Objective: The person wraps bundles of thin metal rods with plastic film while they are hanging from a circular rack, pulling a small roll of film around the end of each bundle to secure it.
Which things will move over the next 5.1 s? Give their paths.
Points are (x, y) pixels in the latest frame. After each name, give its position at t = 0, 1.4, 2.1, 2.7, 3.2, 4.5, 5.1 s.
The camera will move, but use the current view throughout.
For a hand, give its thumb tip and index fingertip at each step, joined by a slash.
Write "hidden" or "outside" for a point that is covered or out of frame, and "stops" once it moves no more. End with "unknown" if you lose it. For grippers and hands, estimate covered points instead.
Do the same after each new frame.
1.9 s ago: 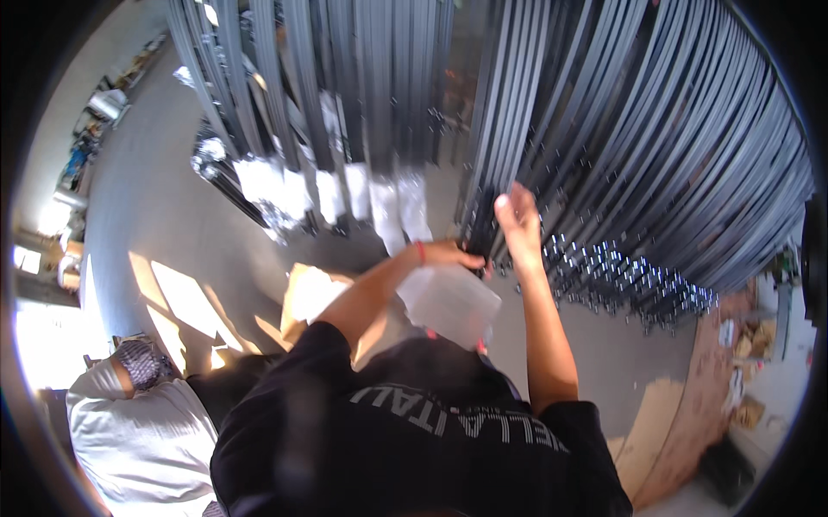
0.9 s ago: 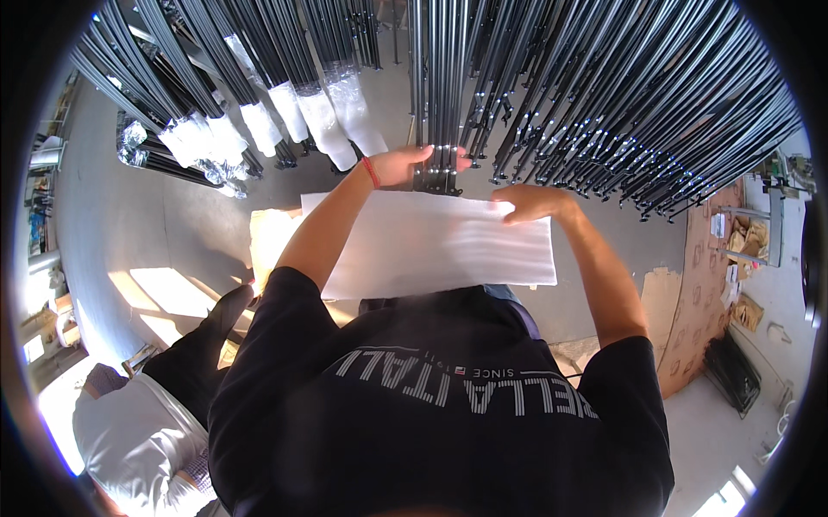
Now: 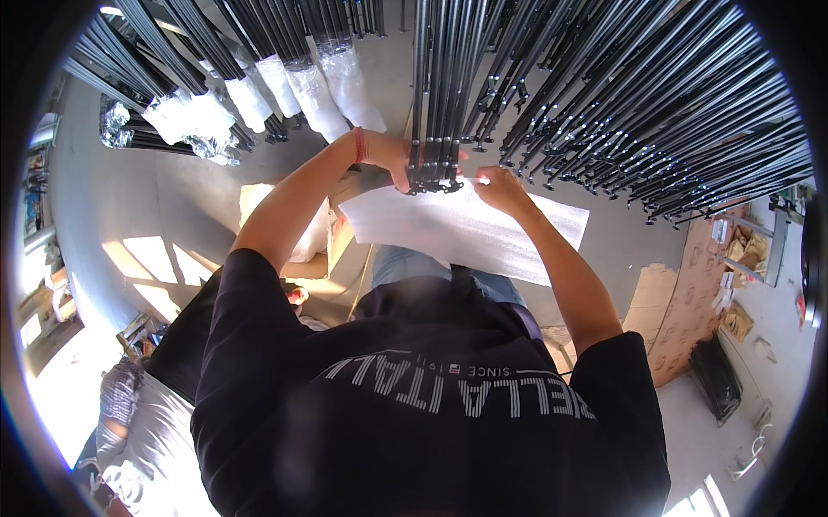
bundle of black metal rods: (444, 88) (430, 79) (431, 67) (432, 57) (424, 47) (414, 39) (429, 49)
white foam wrapping sheet: (459, 230) (434, 232) (421, 207) (417, 205) (425, 209) (442, 201) (475, 211)
left hand: (401, 195)/(464, 162) (382, 207)/(414, 190) (383, 156)/(397, 153) (378, 142)/(398, 141) (377, 169)/(399, 129) (403, 173)/(383, 136) (433, 177)/(436, 151)
right hand: (479, 183)/(475, 178) (446, 190)/(433, 174) (447, 154)/(447, 152) (441, 148)/(444, 149) (437, 170)/(436, 157) (422, 161)/(410, 144) (484, 173)/(480, 169)

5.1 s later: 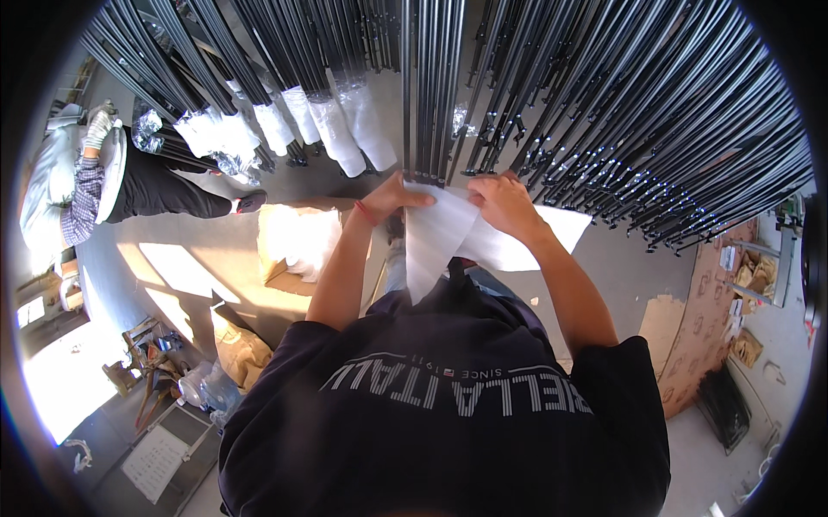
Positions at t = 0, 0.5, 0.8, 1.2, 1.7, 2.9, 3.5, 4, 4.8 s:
bundle of black metal rods: (432, 88) (429, 83) (432, 85) (434, 81) (436, 95) (419, 98) (454, 109) (537, 85) (479, 109)
white foam wrapping sheet: (472, 235) (478, 221) (477, 215) (473, 210) (444, 207) (422, 237) (435, 213) (453, 206) (427, 221)
left hand: (434, 204)/(438, 180) (428, 205)/(430, 185) (427, 207)/(431, 188) (434, 200)/(434, 187) (436, 201)/(435, 178) (417, 192)/(420, 201) (420, 234)/(426, 213) (446, 231)/(455, 215) (432, 261)/(442, 252)
right hand: (480, 201)/(477, 197) (481, 189)/(479, 191) (481, 178)/(480, 179) (467, 220)/(467, 208) (434, 200)/(432, 185) (430, 209)/(421, 187) (450, 212)/(444, 198) (475, 220)/(472, 204) (446, 225)/(444, 217)

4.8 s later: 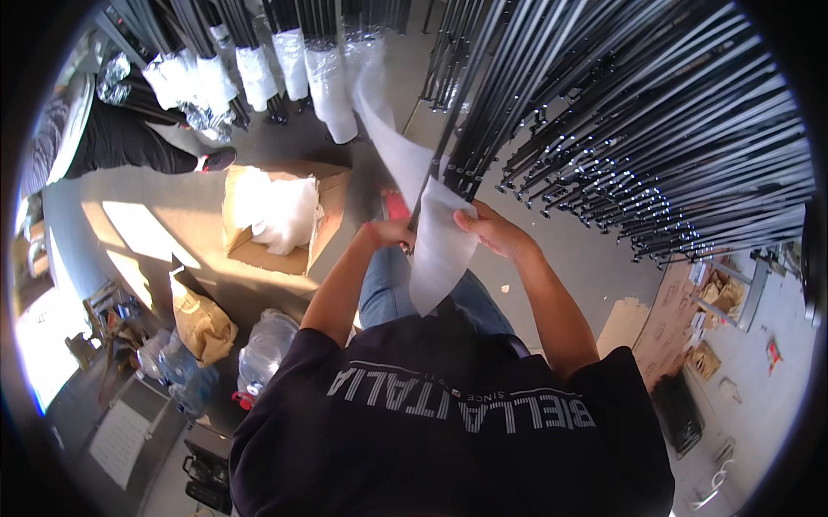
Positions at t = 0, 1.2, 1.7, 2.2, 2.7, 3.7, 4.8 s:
bundle of black metal rods: (502, 90) (464, 83) (466, 80) (465, 64) (462, 48) (459, 61) (387, 89)
white foam wrapping sheet: (427, 207) (452, 206) (447, 213) (442, 205) (432, 195) (418, 205) (413, 173)
left hand: (421, 249)/(431, 238) (447, 211)/(469, 194) (441, 178)/(452, 161) (441, 174)/(450, 157) (409, 150)/(436, 149) (400, 133)/(422, 144) (382, 142)/(387, 106)
right hand: (451, 216)/(444, 203) (491, 198)/(474, 172) (464, 212)/(451, 194) (474, 200)/(480, 195) (471, 170)/(468, 167) (451, 171)/(450, 160) (408, 233)/(427, 212)

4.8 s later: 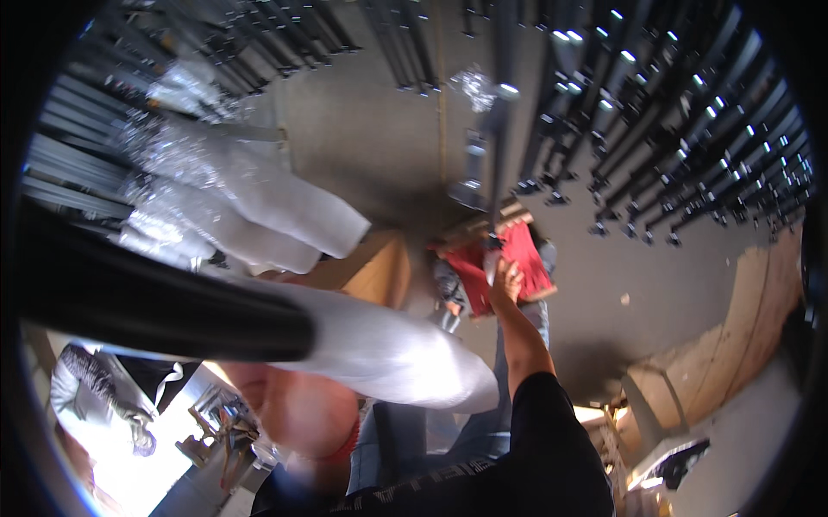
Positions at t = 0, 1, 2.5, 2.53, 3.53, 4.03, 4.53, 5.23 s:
white foam wrapping sheet: (388, 352) (388, 462) (441, 434) (441, 434) outside outside outside outside
roll of clear plastic film: (493, 265) (373, 438) (612, 513) (620, 498) (569, 335) (592, 316) (596, 511) (525, 506)
left hand: (272, 356)/(218, 293) (272, 345)/(342, 305) (273, 271)/(324, 280) (280, 266)/(330, 274) (221, 370)/(270, 364) outside/(252, 389) outside/(344, 458) (259, 342)/(307, 342)
right hand: (489, 289)/(502, 256) outside/(446, 316) unknown

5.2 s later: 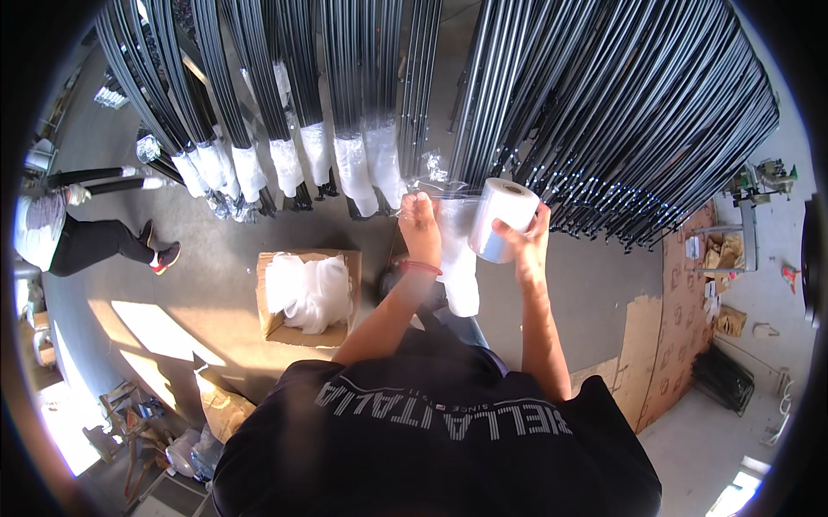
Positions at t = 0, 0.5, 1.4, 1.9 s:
roll of clear plastic film: (501, 220) (505, 207) (496, 209) (492, 204)
left hand: (420, 195)/(429, 203) (446, 197)/(445, 198) (444, 213)/(450, 208) (450, 212)/(461, 207)
right hand: (493, 224)/(529, 198) (486, 208)/(517, 181) (480, 211)/(507, 186) (475, 204)/(503, 178)

